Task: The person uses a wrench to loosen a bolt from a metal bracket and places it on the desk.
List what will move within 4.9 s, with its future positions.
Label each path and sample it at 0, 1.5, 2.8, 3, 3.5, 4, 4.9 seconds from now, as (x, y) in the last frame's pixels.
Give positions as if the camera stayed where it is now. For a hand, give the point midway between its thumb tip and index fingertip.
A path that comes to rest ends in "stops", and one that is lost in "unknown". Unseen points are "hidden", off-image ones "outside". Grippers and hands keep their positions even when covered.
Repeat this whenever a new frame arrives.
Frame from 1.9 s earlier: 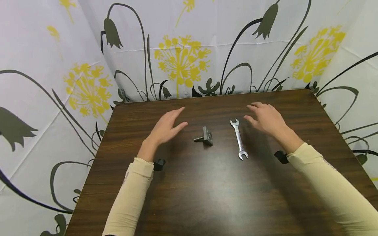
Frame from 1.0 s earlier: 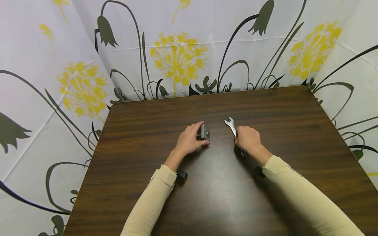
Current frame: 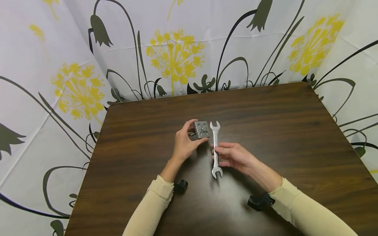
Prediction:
silver open-ended wrench: (216, 149) (220, 150) (217, 113) (217, 113) (234, 125) (206, 155) (186, 146)
square metal bracket: (201, 130) (204, 130) (210, 136) (210, 136) (205, 132) (203, 129) (205, 126)
steel hex bolt: (204, 129) (207, 129) (212, 135) (212, 134) (207, 132) (205, 128) (208, 126)
left hand: (196, 129) (198, 130) (203, 136) (203, 136) (198, 132) (195, 129) (197, 128)
right hand: (205, 146) (211, 156) (209, 113) (210, 112) (220, 128) (195, 149) (181, 141)

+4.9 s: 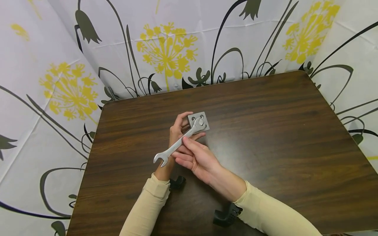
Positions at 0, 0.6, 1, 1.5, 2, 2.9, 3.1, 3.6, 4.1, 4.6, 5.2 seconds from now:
silver open-ended wrench: (179, 143) (177, 136) (180, 144) (202, 150) (216, 142) (214, 111) (208, 107) (201, 103) (215, 111) (190, 146) (177, 138)
right hand: (174, 139) (172, 134) (174, 141) (191, 153) (207, 147) (208, 110) (201, 104) (194, 99) (206, 116) (184, 141) (172, 136)

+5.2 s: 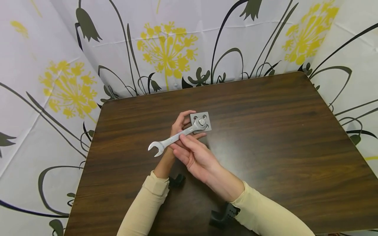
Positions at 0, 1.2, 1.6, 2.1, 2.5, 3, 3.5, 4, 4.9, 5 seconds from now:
silver open-ended wrench: (177, 137) (199, 149) (212, 145) (219, 126) (219, 112) (208, 107) (215, 103) (216, 132) (179, 141) (178, 140)
right hand: (173, 135) (189, 152) (204, 149) (212, 128) (214, 112) (200, 102) (211, 99) (206, 141) (173, 136) (172, 136)

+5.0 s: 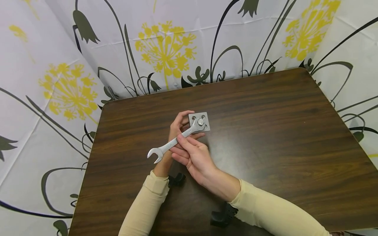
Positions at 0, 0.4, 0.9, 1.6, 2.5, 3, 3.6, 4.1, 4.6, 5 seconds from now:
silver open-ended wrench: (177, 140) (174, 135) (180, 142) (205, 147) (221, 123) (212, 108) (203, 103) (219, 103) (208, 136) (187, 145)
right hand: (171, 136) (170, 132) (174, 137) (193, 150) (212, 125) (207, 107) (196, 100) (211, 105) (197, 131) (181, 142)

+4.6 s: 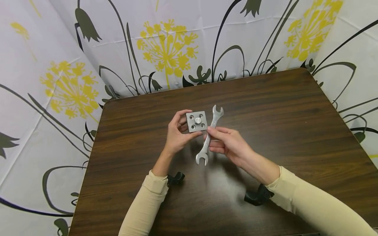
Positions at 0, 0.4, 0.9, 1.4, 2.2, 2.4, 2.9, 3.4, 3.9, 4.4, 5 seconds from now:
silver open-ended wrench: (209, 135) (189, 144) (178, 141) (176, 137) (190, 147) (200, 150) (217, 143) (224, 126) (216, 111) (210, 106) (233, 108)
square metal bracket: (197, 121) (198, 121) (199, 121) (201, 122) (200, 122) (201, 123) (200, 123) (199, 124) (200, 125) (202, 127) (199, 125)
right hand: (199, 130) (182, 141) (172, 138) (171, 134) (181, 145) (188, 149) (205, 146) (214, 129) (210, 111) (204, 104) (226, 111)

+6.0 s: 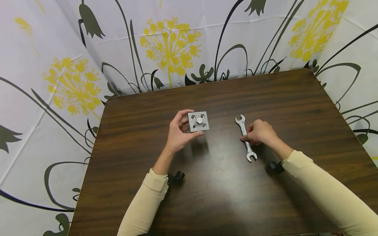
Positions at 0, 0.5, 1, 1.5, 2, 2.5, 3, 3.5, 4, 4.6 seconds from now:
silver open-ended wrench: (246, 138) (246, 139) (243, 120) stops
right hand: (236, 139) (236, 139) (213, 120) (193, 121) stops

